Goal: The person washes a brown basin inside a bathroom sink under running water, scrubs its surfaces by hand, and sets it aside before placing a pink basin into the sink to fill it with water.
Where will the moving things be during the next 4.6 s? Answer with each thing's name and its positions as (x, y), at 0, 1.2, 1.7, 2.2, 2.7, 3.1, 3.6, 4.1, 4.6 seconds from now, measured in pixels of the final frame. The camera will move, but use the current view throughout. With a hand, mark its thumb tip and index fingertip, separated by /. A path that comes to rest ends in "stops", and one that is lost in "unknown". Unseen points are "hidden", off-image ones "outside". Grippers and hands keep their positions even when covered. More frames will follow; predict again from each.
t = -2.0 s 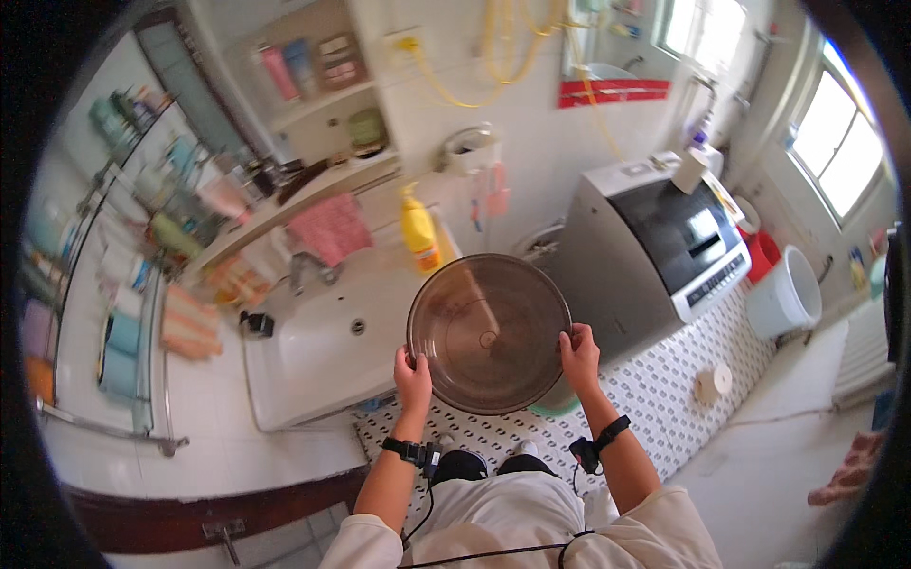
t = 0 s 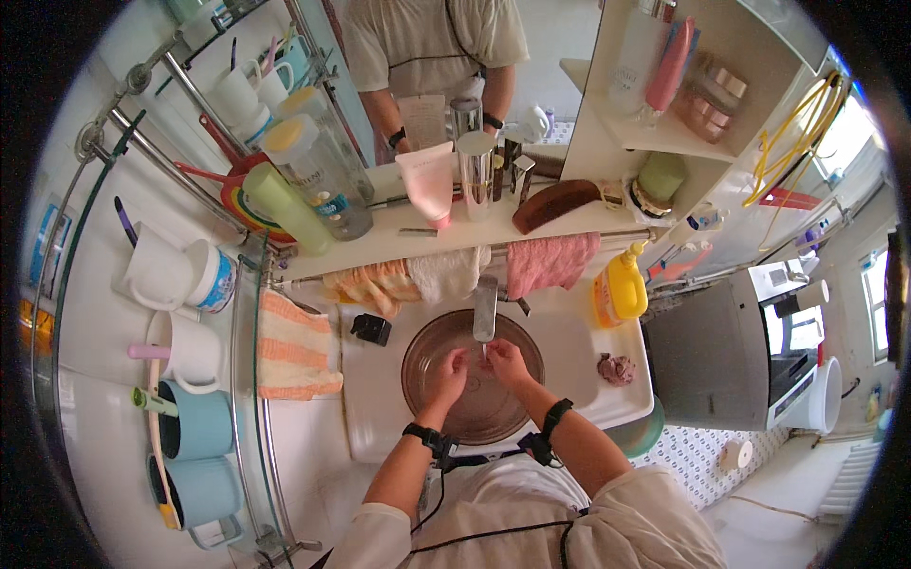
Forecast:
left hand: (465, 359)/(460, 350) (441, 353)/(431, 336) (437, 381)/(427, 394) (434, 379)/(419, 366) (439, 353)/(432, 342) (429, 388)/(418, 376) (435, 388)/(425, 379) (432, 390)/(422, 381) (420, 382)/(413, 374)
right hand: (485, 349)/(483, 347) (473, 425)/(467, 417) (496, 405)/(495, 386) (499, 419)/(499, 408) (480, 431)/(479, 425) (490, 411)/(489, 385) (500, 396)/(492, 365) (507, 391)/(493, 369) (498, 416)/(488, 404)

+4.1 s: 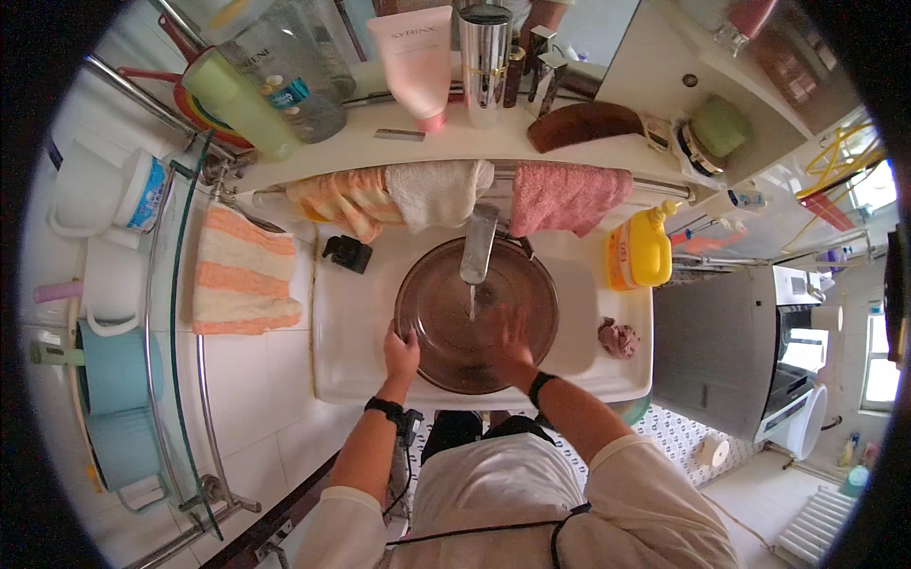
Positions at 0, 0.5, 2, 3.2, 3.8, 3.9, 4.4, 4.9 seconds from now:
left hand: (413, 330)/(403, 318) (400, 320)/(393, 311) (414, 348)/(403, 324) (415, 312)/(412, 297) (414, 331)/(405, 315) (413, 334)/(405, 317) (411, 338)/(406, 320) (417, 302)/(416, 281)
right hand: (497, 342)/(485, 314) (483, 369)/(474, 353) (499, 337)/(503, 327) (499, 342)/(500, 312) (472, 367)/(464, 333) (469, 361)/(458, 332) (488, 353)/(483, 319) (469, 378)/(480, 349)

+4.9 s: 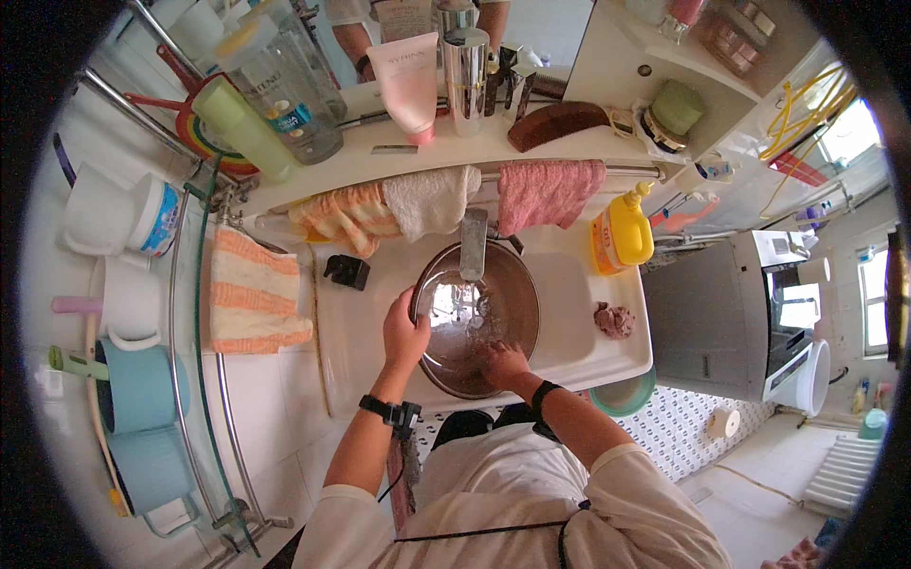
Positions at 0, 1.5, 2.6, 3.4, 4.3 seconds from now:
left hand: (420, 308)/(417, 289) (422, 306)/(410, 286) (407, 324)/(402, 281) (414, 320)/(410, 304) (413, 313)/(409, 290)
right hand: (477, 378)/(484, 350) (471, 378)/(476, 374) (460, 312)/(457, 311) (489, 364)/(491, 333) (501, 345)/(506, 333)

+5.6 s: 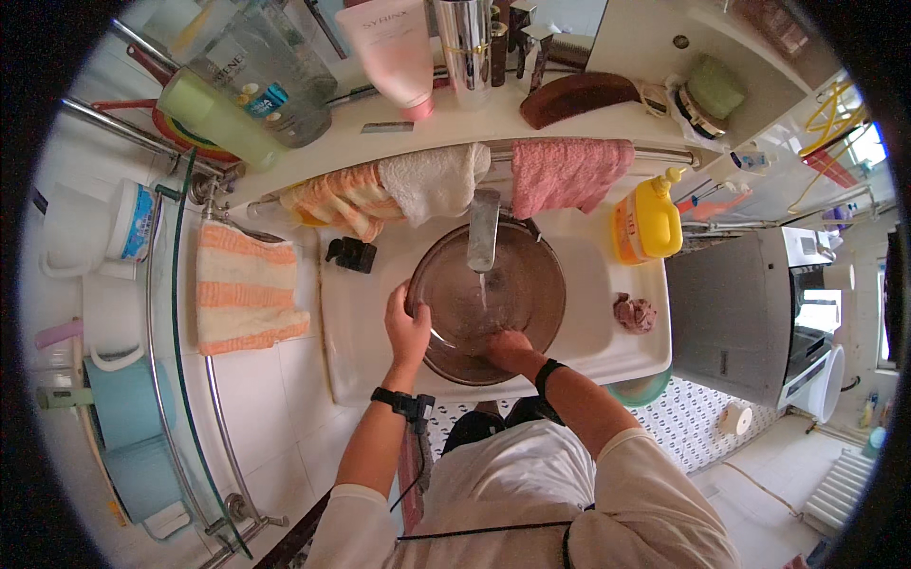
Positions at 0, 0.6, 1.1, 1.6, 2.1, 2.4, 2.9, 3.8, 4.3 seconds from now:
translucent brown plastic basin: (487, 302) (479, 301) (470, 293) (472, 288) (472, 294) (473, 298) (472, 301) (480, 307) (481, 309)
left hand: (420, 301)/(409, 281) (410, 293)/(405, 281) (407, 323)/(394, 310) (407, 319)/(399, 305) (406, 309)/(402, 311) (413, 299)/(403, 307) (410, 313)/(406, 306) (419, 320)/(413, 291) (423, 297)/(418, 283)
right hand: (490, 357)/(495, 349) (483, 356)/(486, 344) (475, 363)/(468, 345) (482, 355)/(481, 335) (497, 339)/(496, 323) (487, 336)/(493, 312) (471, 364)/(469, 356) (490, 347)/(499, 303) (456, 353)/(440, 316)

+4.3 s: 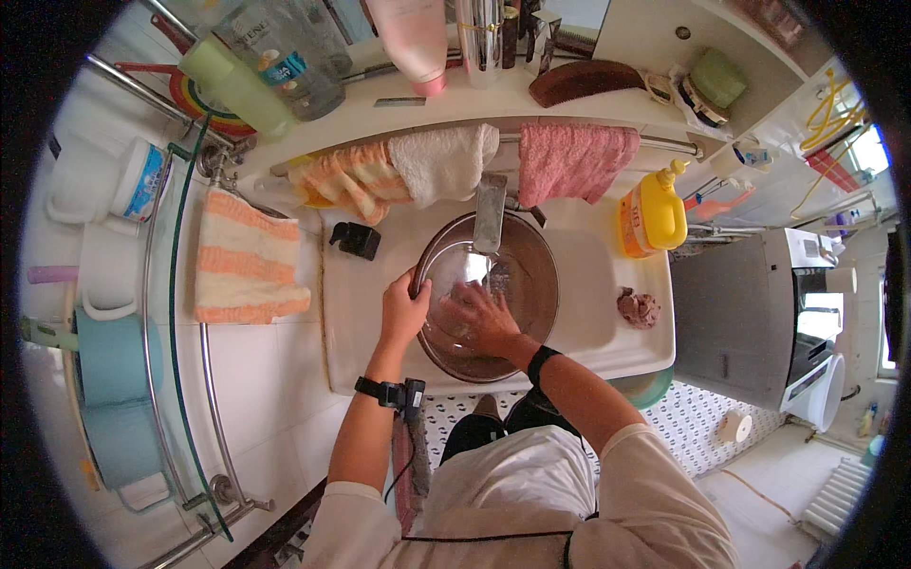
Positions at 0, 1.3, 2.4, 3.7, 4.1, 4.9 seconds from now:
translucent brown plastic basin: (485, 296) (480, 294) (482, 293) (465, 298) (468, 307) (517, 299)
left hand: (427, 281)/(423, 268) (436, 273)/(425, 246) (416, 284)/(414, 255) (403, 267)/(400, 253) (394, 283)/(394, 278) (443, 289)/(432, 268)
right hand: (458, 342)/(443, 303) (470, 358)/(488, 317) (482, 367)/(484, 352) (501, 370)/(498, 347) (529, 364)/(532, 341) (593, 285)/(595, 292)

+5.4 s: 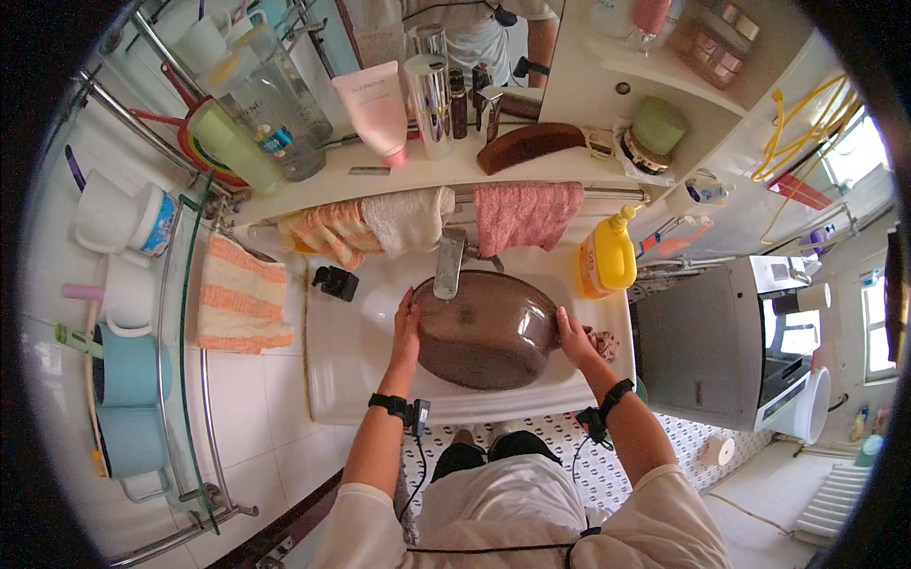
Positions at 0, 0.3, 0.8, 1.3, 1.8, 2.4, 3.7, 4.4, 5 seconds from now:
translucent brown plastic basin: (484, 330) (457, 322) (434, 327) (431, 323) (438, 324) (434, 321) (438, 317) stops
left hand: (419, 307)/(413, 292) (382, 310)/(387, 306) (395, 335)/(361, 316) (410, 331)/(372, 303) (422, 332)/(396, 302) (419, 329)/(386, 297) (461, 327)/(434, 286) (440, 312)/(418, 276) (425, 311)/(402, 273)
right hand: (561, 308)/(552, 321) (534, 300)/(523, 320) (508, 308)/(497, 324) (464, 322)/(491, 284) (444, 338)/(455, 294) (452, 315)/(482, 272) (467, 330)/(495, 280) (459, 331)/(486, 285) (457, 333)/(482, 286)

